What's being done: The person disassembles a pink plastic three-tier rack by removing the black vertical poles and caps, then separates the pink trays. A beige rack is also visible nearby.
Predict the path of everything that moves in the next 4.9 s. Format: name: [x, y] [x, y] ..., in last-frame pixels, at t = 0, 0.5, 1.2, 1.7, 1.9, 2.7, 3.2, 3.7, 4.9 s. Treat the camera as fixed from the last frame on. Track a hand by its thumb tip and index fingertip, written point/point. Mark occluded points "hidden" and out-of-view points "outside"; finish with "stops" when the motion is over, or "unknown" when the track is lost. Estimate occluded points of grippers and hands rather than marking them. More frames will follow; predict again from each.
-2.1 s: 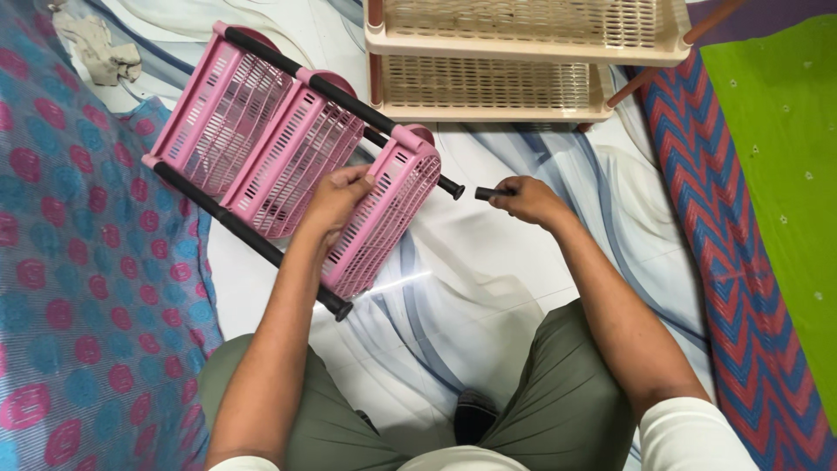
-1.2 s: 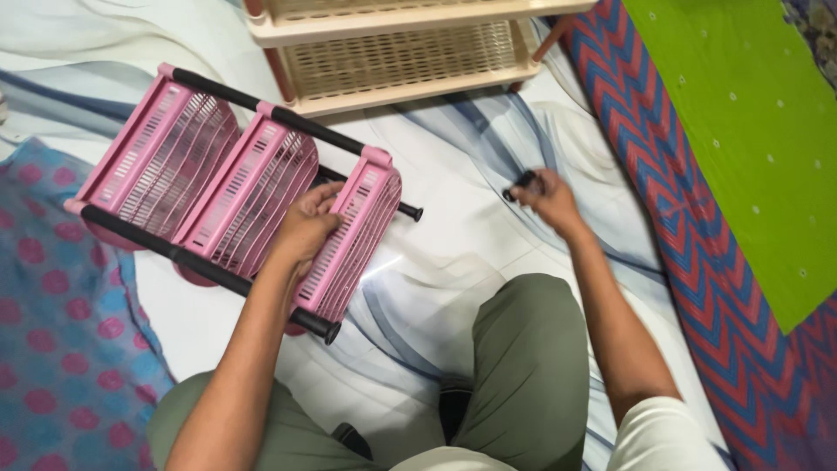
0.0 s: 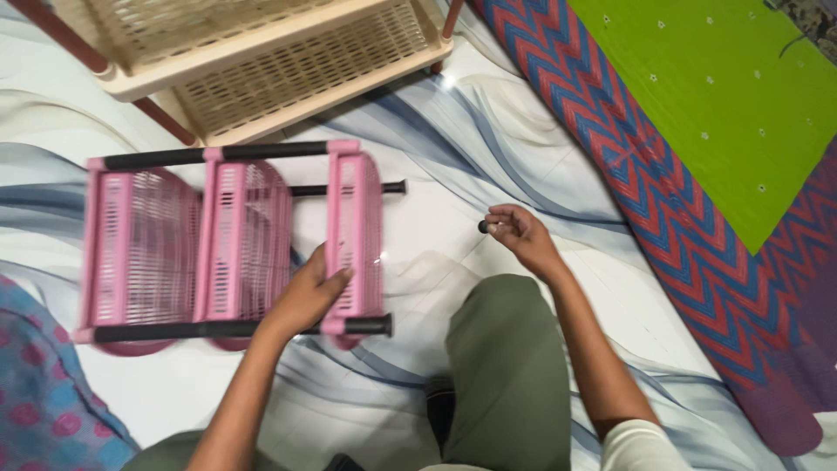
pink rack with black poles: [235, 249] [375, 188] [398, 182] [413, 161] [407, 157] [416, 169] [416, 169] [465, 188] [437, 185]
pink slotted oval tray: [353, 246] [467, 168] [467, 108] [445, 104] [443, 116] [453, 82] [453, 82] [472, 88] [453, 91]
small black end cap: [370, 326] [443, 304] [430, 210] [433, 197] [416, 223] [597, 174] [586, 230] [542, 226] [559, 261]
small black end cap: [394, 187] [539, 125] [504, 36] outside outside outside outside outside [601, 54]
black plastic pole: [242, 328] [381, 267] [408, 225] [432, 231] [416, 244] [441, 214] [441, 214] [466, 233] hidden
left hand: [349, 270]/[341, 240] [440, 218]/[439, 171] [245, 304]/[231, 291] [275, 324]/[243, 303] [280, 321]/[247, 299] [277, 288]/[243, 264] [362, 198]/[350, 169] [464, 155]/[464, 127] [343, 137]/[304, 109]
right hand: [490, 229]/[491, 209] [435, 328]/[432, 263] [427, 215]/[442, 188] [431, 224]/[437, 191] [425, 241]/[415, 207] [545, 154]/[573, 146] [564, 225]/[589, 206] [526, 231]/[542, 218] [455, 259]/[470, 231]

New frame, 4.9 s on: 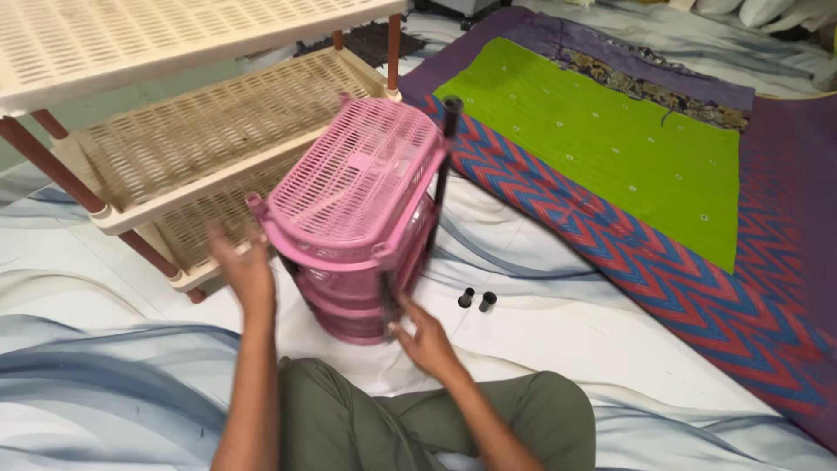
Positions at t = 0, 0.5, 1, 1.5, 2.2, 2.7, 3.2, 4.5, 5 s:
pink rack with black poles: [360, 255] [355, 261] [337, 260] [340, 282] [339, 283] [341, 283] [335, 285] [334, 286] [343, 280]
pink slotted oval tray: [356, 177] [329, 183] [339, 171] [345, 200] [348, 201] [334, 200] [328, 198] [333, 200] [323, 200]
small black end cap: [466, 298] [466, 298] [466, 298] [466, 298] [466, 298] [466, 298] [466, 298] [466, 298] [563, 276]
small black end cap: [488, 301] [488, 301] [488, 301] [488, 301] [488, 301] [488, 301] [488, 301] hidden [577, 286]
small black end cap: [451, 115] [447, 170] [408, 223] [454, 225] [493, 206] [537, 288] [519, 310] [552, 308] [552, 308]
left hand: [246, 222]/[214, 212] [288, 266]/[226, 242] [411, 277]/[385, 209] [456, 278]/[429, 230] [460, 281]/[430, 233] [451, 282]/[420, 231] stops
right hand: [397, 322]/[405, 291] [420, 255]/[440, 221] [441, 269]/[465, 227] [431, 222]/[423, 219] [528, 189]/[484, 177] [528, 279]/[540, 270] [508, 311]/[531, 291] [478, 297]/[481, 267] [568, 282]/[576, 265]

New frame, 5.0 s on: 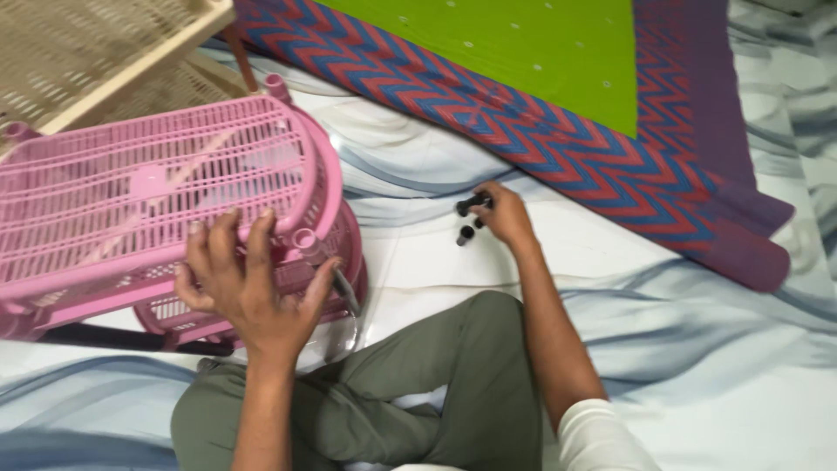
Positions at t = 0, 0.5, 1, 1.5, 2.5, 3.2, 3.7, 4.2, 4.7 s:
pink rack with black poles: [222, 281] [245, 275] [245, 275] [245, 275] [245, 275] [245, 275] [231, 276] [320, 263] [340, 294]
pink slotted oval tray: [150, 194] [178, 189] [178, 189] [178, 189] [178, 189] [178, 189] [160, 191] [299, 165] [323, 200]
small black end cap: [469, 204] [504, 246] [521, 268] stops
small black end cap: [481, 217] [509, 237] [534, 254] [537, 274] [543, 253] [551, 273] [538, 289] stops
small black end cap: [466, 235] [466, 235] [466, 235] [466, 235] [479, 235] [499, 254] stops
left hand: [336, 258]/[270, 215] [329, 278]/[268, 245] [341, 309]/[293, 281] [344, 308]/[301, 277] [347, 301]/[307, 270] [345, 295]/[312, 268] [326, 308]/[296, 277] [382, 315]/[366, 281] [417, 336]/[384, 294]
right hand: [473, 212]/[478, 192] [504, 254]/[510, 232] [521, 257]/[533, 245] [529, 278]/[547, 276] [485, 238]/[489, 223] [546, 273]/[562, 269] [480, 264]/[490, 240] [413, 265]/[400, 269] [474, 281]/[439, 278]

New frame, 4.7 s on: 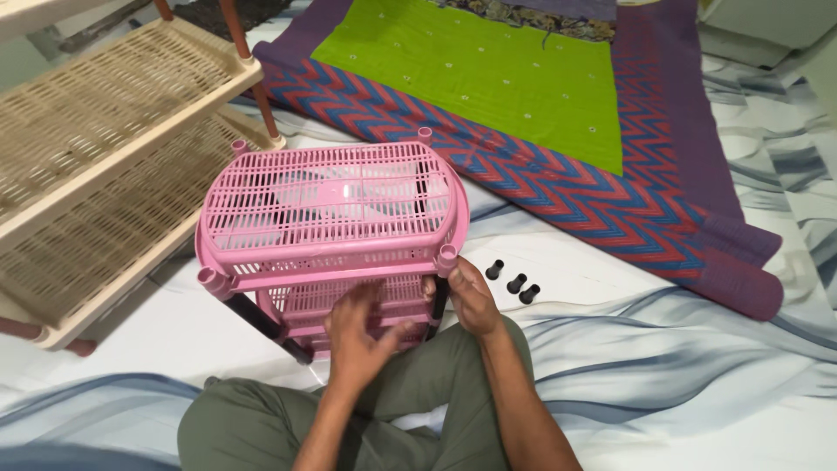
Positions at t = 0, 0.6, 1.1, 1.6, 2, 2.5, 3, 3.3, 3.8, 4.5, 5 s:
pink rack with black poles: [343, 290] [335, 285] [353, 294] [342, 301] [373, 264] [381, 268] [367, 273] [349, 274] [348, 269] stops
pink slotted oval tray: [331, 203] [330, 201] [340, 209] [329, 220] [370, 187] [378, 203] [363, 207] [344, 206] [340, 202] [338, 197] [330, 179]
left hand: [408, 322]/[380, 285] [371, 246]/[404, 238] [350, 310]/[357, 296] [254, 336]/[252, 302] [362, 319]/[364, 305] [393, 344]/[386, 322] [356, 303]/[377, 304] [358, 299]/[378, 290] [377, 349]/[374, 305] [242, 314]/[231, 295] [279, 289]/[285, 277]
right hand: [455, 268]/[427, 268] [459, 268]/[430, 272] [470, 272]/[442, 256] [448, 258]/[470, 233] [453, 256]/[459, 252] [380, 326]/[369, 311] [385, 329]/[365, 324] [394, 337]/[370, 325] [447, 309]/[410, 308] [366, 349]/[379, 303] [423, 267]/[425, 248]

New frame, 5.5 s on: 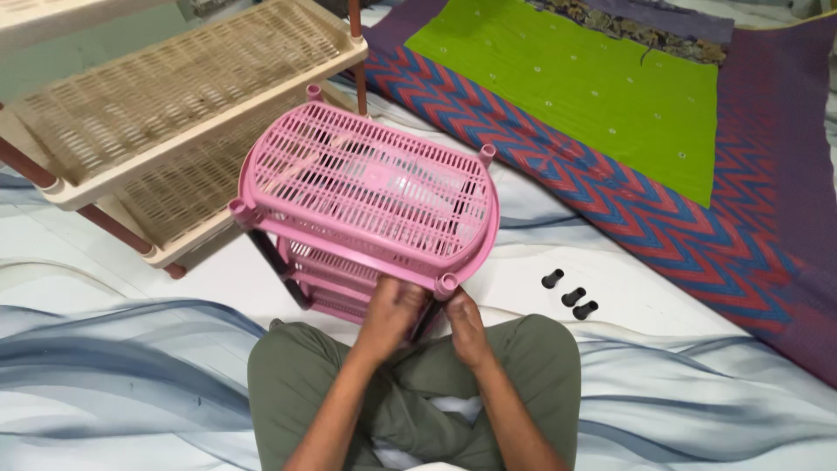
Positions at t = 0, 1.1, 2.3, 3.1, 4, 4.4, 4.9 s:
pink slotted oval tray: [373, 187] [387, 198] [382, 179] [386, 167] [386, 167] [386, 167] [368, 189]
black plastic pole: [429, 318] [438, 322] [483, 299] [635, 311] [589, 329] stops
left hand: [408, 276]/[420, 272] [429, 263]/[446, 281] [436, 235]/[448, 217] [507, 301]/[513, 284] [465, 292]/[472, 285] [301, 256]/[280, 250] [257, 214]/[256, 203]
right hand: [455, 305]/[438, 289] [433, 323]/[424, 317] [493, 279]/[487, 264] [639, 306]/[664, 298] [634, 290]/[634, 285] [462, 325]/[475, 280] [420, 356]/[450, 293]

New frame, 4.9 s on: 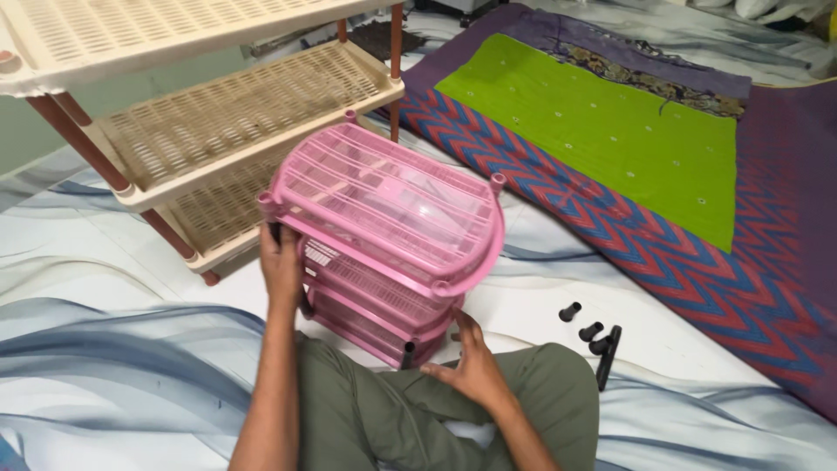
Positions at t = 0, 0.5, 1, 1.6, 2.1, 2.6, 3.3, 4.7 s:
pink rack with black poles: [379, 281] [430, 263] [426, 282] [424, 288] [427, 292] [437, 289] [454, 302] [414, 271]
pink slotted oval tray: [388, 203] [453, 189] [452, 204] [459, 207] [451, 205] [455, 201] [477, 220] [591, 231]
left hand: [286, 222]/[285, 212] [450, 295]/[447, 289] [457, 311]/[457, 301] [454, 305]/[450, 298] [456, 315]/[447, 318] [369, 267]/[405, 263] [412, 267]/[425, 250] [508, 316]/[520, 281]
right hand: [429, 368]/[462, 309] [483, 300]/[486, 261] [500, 225]/[469, 209] [508, 234]/[489, 215] [509, 233]/[482, 211] [435, 334]/[407, 301] [404, 314]/[403, 310] [678, 327]/[622, 261]

